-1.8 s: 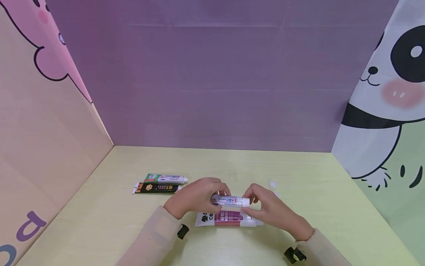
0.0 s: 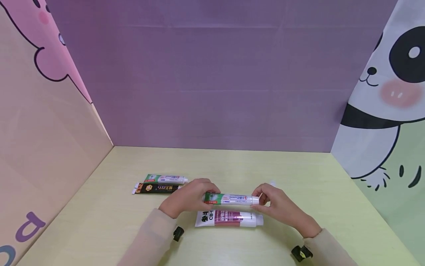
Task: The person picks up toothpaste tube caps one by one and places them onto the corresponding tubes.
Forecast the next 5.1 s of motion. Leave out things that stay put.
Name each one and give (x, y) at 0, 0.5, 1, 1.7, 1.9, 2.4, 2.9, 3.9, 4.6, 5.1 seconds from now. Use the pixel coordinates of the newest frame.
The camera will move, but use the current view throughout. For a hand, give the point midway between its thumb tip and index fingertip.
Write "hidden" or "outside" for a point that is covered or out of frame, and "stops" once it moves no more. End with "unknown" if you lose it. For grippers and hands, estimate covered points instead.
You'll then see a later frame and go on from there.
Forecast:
left hand: (211, 198) (211, 197) (212, 198) (213, 201) (212, 201) (211, 201) (210, 198) (177, 187) (162, 189) (161, 191)
right hand: (246, 201) (246, 202) (244, 204) (244, 205) (243, 205) (244, 205) (246, 201) (254, 194) (261, 189) (263, 192)

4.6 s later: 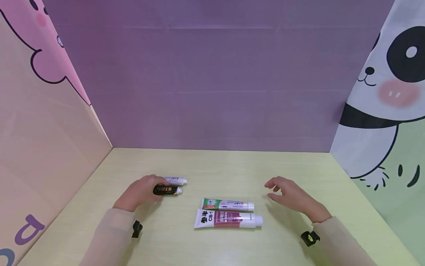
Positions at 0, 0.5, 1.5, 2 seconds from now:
black toothpaste tube: (157, 190) (158, 191) (167, 192) (178, 191)
left hand: (161, 191) (160, 192) (169, 189) (179, 191)

